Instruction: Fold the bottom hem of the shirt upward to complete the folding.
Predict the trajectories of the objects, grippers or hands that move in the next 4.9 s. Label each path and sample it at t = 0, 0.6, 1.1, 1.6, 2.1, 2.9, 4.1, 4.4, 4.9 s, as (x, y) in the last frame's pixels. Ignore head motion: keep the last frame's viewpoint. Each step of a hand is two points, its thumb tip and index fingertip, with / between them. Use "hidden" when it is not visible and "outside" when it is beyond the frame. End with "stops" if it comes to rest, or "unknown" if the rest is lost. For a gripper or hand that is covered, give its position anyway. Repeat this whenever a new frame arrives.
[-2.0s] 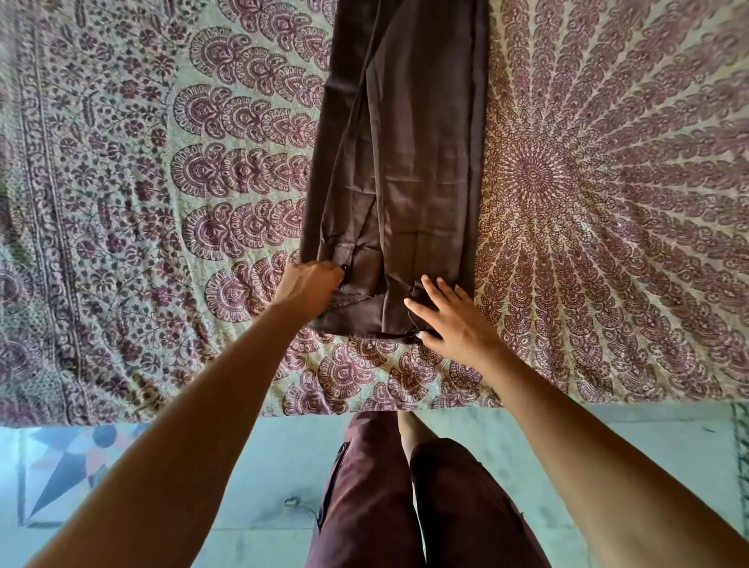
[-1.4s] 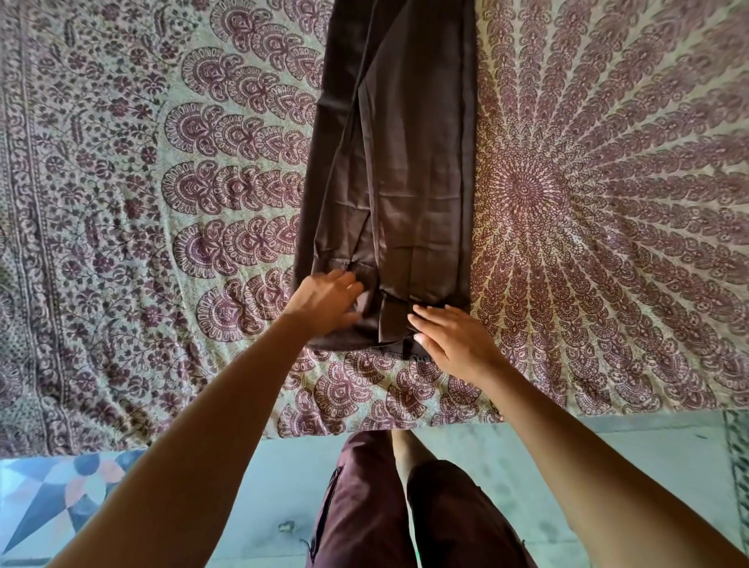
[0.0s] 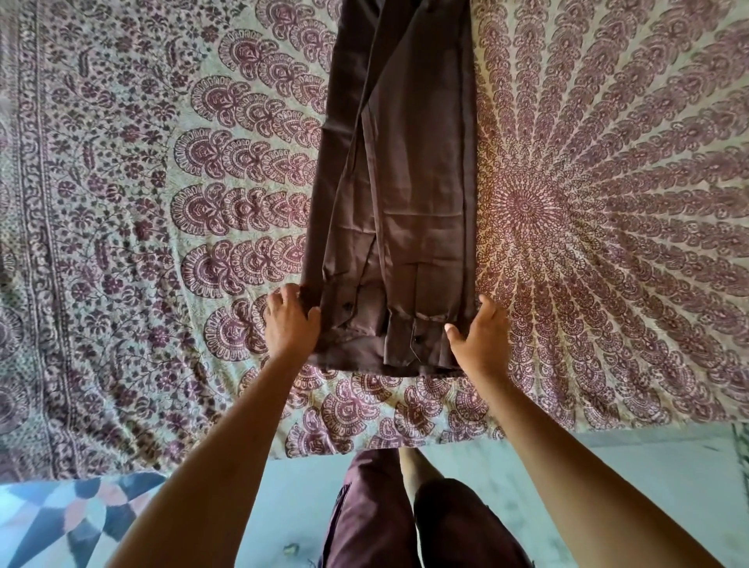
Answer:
dark brown shirt: (396, 182) (401, 148) (405, 95) (405, 94) (404, 90) (404, 88) (404, 84) (403, 89) (403, 92)
left hand: (310, 311)/(294, 290) (289, 267)/(331, 247) (323, 127)/(317, 145) (328, 130)/(322, 128) (322, 111)/(317, 119) (373, 230)/(378, 201) (390, 113)/(389, 96) (386, 89)/(382, 89) (357, 105)/(369, 98)
right hand: (448, 327)/(479, 300) (498, 279)/(465, 255) (473, 157)/(483, 130) (446, 142)/(459, 121) (473, 110)/(490, 121) (435, 212)/(447, 188) (410, 140)/(407, 119) (407, 145)/(407, 131) (468, 186)/(442, 146)

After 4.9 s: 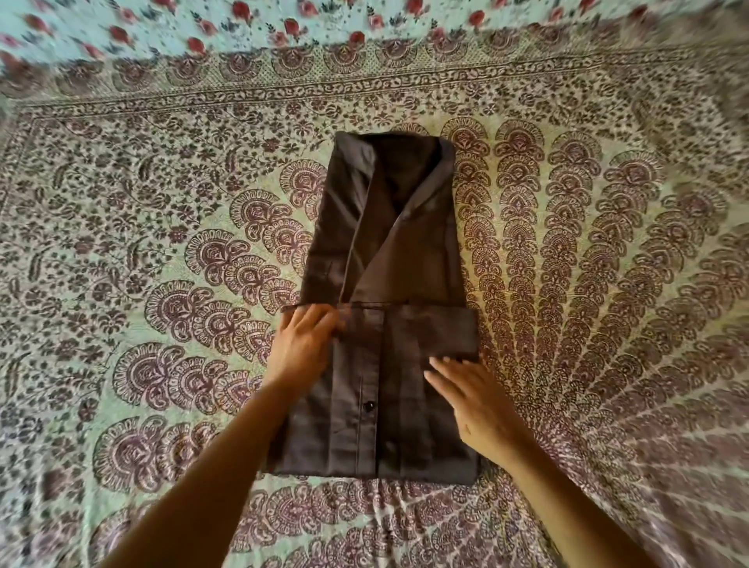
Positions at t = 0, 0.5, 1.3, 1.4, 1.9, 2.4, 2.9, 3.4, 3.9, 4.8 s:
dark brown shirt: (382, 310) (382, 310) (397, 226) (398, 214) (394, 213) (392, 212) (392, 212) (392, 213) (392, 208) (339, 201)
left hand: (327, 335)/(341, 322) (272, 432)/(311, 407) (295, 181)/(288, 185) (301, 156)/(294, 164) (307, 162)/(295, 149) (346, 165)/(341, 146) (368, 228)/(364, 202) (327, 205)/(299, 203) (346, 192)/(332, 169) (207, 215)/(245, 213)
right hand: (463, 414)/(428, 370) (496, 487)/(445, 407) (501, 192)/(504, 197) (497, 166)/(499, 172) (461, 155)/(480, 158) (412, 181)/(430, 155) (419, 244)/(431, 222) (439, 237)/(471, 225) (429, 207)/(453, 197) (345, 128)/(333, 144)

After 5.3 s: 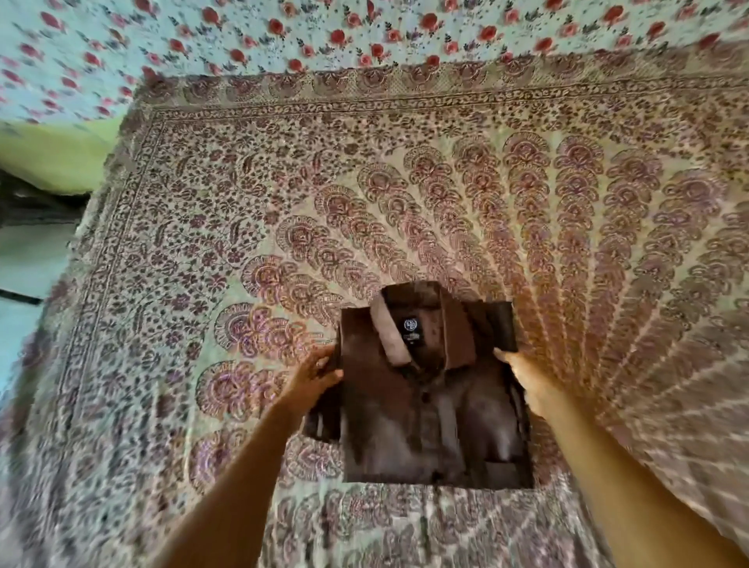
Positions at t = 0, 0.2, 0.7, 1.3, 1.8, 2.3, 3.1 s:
dark brown shirt: (427, 392) (429, 392) (433, 391) (433, 396) (358, 474) outside outside
left hand: (335, 380)/(336, 357) (334, 368)/(336, 356) (360, 375)/(357, 364) (360, 379)/(353, 370) (240, 446)/(246, 422) outside outside
right hand: (487, 345)/(481, 351) (489, 359)/(516, 345) (511, 374)/(519, 383) (514, 375)/(518, 380) (476, 469)/(480, 467) outside outside/(131, 562)

